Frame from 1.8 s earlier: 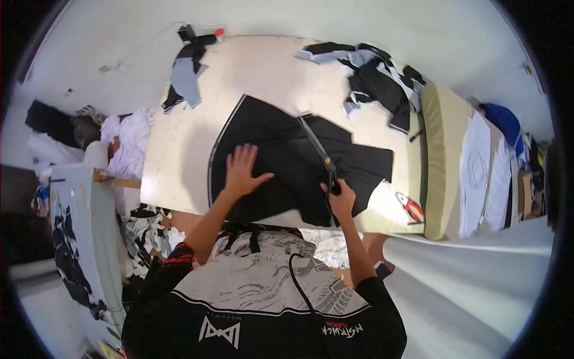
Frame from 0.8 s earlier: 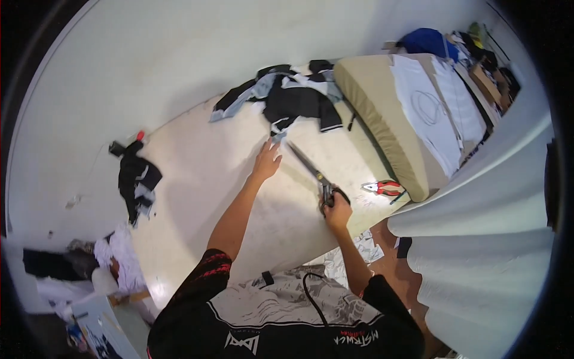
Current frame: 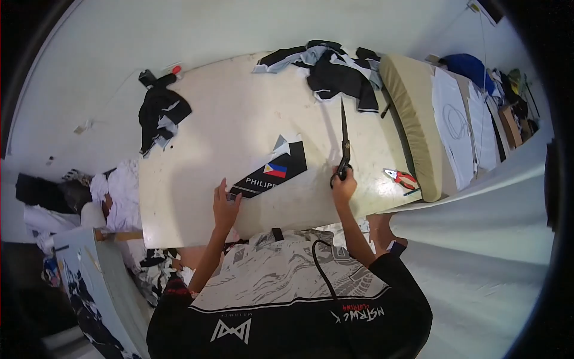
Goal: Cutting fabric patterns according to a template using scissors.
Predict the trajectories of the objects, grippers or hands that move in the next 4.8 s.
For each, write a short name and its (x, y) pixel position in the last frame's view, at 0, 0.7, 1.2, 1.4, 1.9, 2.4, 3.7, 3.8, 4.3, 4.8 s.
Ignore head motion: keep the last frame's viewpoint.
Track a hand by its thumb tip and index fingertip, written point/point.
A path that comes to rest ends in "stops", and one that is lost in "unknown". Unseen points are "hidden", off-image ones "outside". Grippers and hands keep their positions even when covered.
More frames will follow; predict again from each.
large black tailor's scissors: (345, 148) (279, 138) (296, 95) (297, 76) (315, 159) (338, 202) (324, 230) (324, 231) (326, 231) (327, 223)
black sleeve piece with Philippines flag: (272, 171) (262, 190) (250, 149) (240, 122) (245, 177) (231, 195) (245, 193) (246, 193) (245, 193) (250, 194)
left hand: (238, 193)/(229, 184) (258, 179)/(257, 185) (220, 132)/(216, 127) (198, 121)/(193, 117) (216, 217)/(214, 212) (264, 191)/(249, 167) (245, 201)/(234, 187) (245, 201)/(234, 187) (246, 201)/(234, 188) (253, 214)/(239, 197)
right hand: (334, 174)/(339, 168) (276, 179)/(276, 171) (300, 126)/(302, 121) (301, 113)/(302, 107) (323, 192)/(322, 185) (336, 224)/(338, 233) (332, 249)/(341, 256) (332, 250)/(341, 257) (333, 250)/(342, 258) (332, 243)/(342, 253)

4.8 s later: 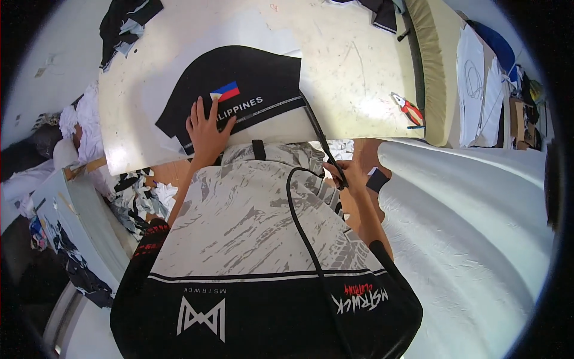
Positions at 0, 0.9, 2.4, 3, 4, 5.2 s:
large black tailor's scissors: (322, 138) (316, 117) (315, 110) (314, 108) (311, 96) (334, 139)
black sleeve piece with Philippines flag: (231, 94) hidden hidden hidden hidden (226, 68)
right hand: (325, 163)/(334, 177) (315, 138)/(319, 156) (310, 129)/(315, 147) (309, 127)/(314, 146) (306, 111)/(313, 129) (326, 162)/(329, 176)

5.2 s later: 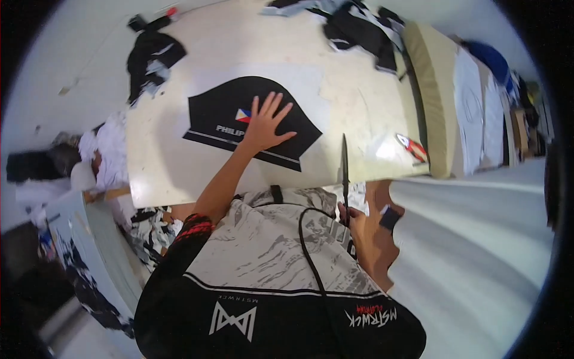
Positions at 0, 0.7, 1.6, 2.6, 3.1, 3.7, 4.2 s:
large black tailor's scissors: (345, 182) (332, 182) (329, 181) (326, 178) (324, 172) (322, 159) (324, 144)
left hand: (291, 130)/(286, 102) (256, 165)/(241, 138) (260, 165)/(247, 138) (262, 168)/(251, 142) unknown
right hand: (339, 204)/(342, 217) (342, 203)/(349, 216) (333, 207)/(340, 217) (327, 204)/(331, 215) (323, 192)/(327, 207) (322, 177)/(330, 194) (329, 163)/(338, 179)

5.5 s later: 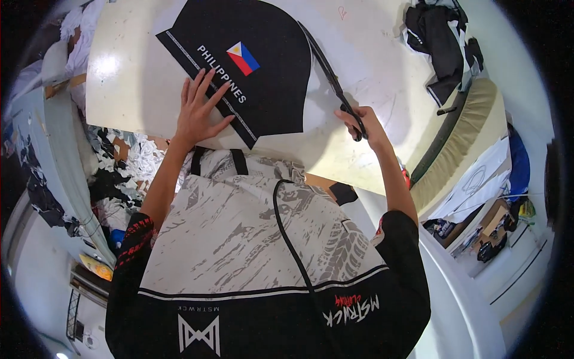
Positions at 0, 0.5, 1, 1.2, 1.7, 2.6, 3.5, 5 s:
large black tailor's scissors: (336, 84) (338, 70) (342, 58) (345, 55) (340, 40) (313, 18) (270, 9) (259, 8)
right hand: (336, 111)/(350, 124) (345, 97)/(362, 110) (354, 83)/(370, 96) (361, 82)/(379, 91) (359, 65)/(378, 70) (333, 39)/(357, 44) (290, 30)/(318, 38) (272, 26)/(297, 39)

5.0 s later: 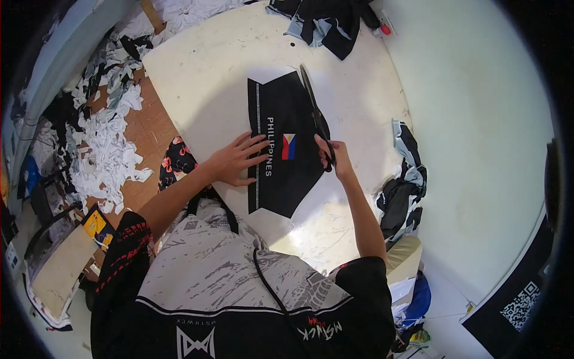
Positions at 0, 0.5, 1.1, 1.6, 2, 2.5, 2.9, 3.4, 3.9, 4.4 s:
large black tailor's scissors: (317, 118) (340, 176) (283, 252) (260, 229) (260, 231) (256, 230) (257, 231) (256, 231) (255, 233) (260, 232)
black sleeve piece with Philippines flag: (285, 146) (287, 147) (330, 168) (335, 172) (332, 175) (332, 176) (332, 178) (329, 178) stops
left hand: (254, 179)/(268, 157) (272, 186)/(294, 171) (330, 170)/(341, 154) (253, 197)/(270, 191) (247, 202)/(268, 200) (243, 208)/(264, 205) (244, 210)/(266, 209) (242, 209)/(265, 208) (242, 208)/(265, 207) (242, 207)/(263, 204)
right hand: (317, 138)/(323, 154) (319, 189)/(324, 192) (258, 258)/(257, 261) (249, 250)/(243, 257) (248, 249)/(243, 255) (244, 248)/(238, 253) (244, 248)/(239, 256) (243, 248)/(239, 258) (243, 254)/(238, 262) (250, 252)/(246, 263)

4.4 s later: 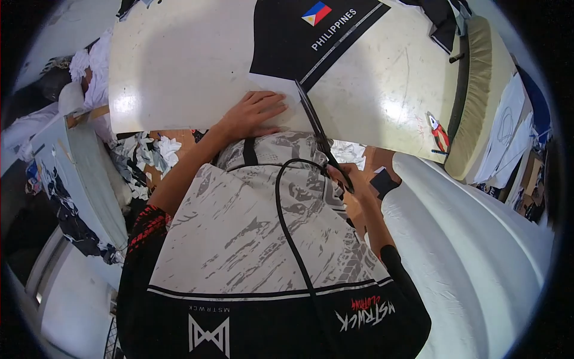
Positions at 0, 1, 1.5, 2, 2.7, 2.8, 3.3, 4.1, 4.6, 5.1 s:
large black tailor's scissors: (320, 137) (340, 114) (342, 102) (334, 95) (317, 92) (311, 90) (301, 89) (366, 81) (346, 82) (348, 82)
black sleeve piece with Philippines flag: (316, 24) (305, 19) (298, 18) (297, 20) (296, 18) (296, 17) (296, 17) (311, 14) (262, 87) outside
left hand: (276, 130)/(288, 107) (274, 127)/(278, 103) (275, 127)/(273, 105) (275, 127)/(275, 106) (275, 127)/(277, 106) (275, 126)/(276, 105) (277, 125)/(276, 105) (306, 83)/(302, 52) (273, 109)/(275, 105) (249, 46)/(234, 27)
right hand: (327, 166)/(334, 181) (361, 141)/(378, 146) (366, 125)/(385, 128) (356, 120)/(377, 120) (342, 116)/(363, 117) (335, 114)/(357, 116) (326, 114)/(347, 115) (365, 113)/(371, 130) (346, 112)/(350, 128) (334, 105)/(335, 121)

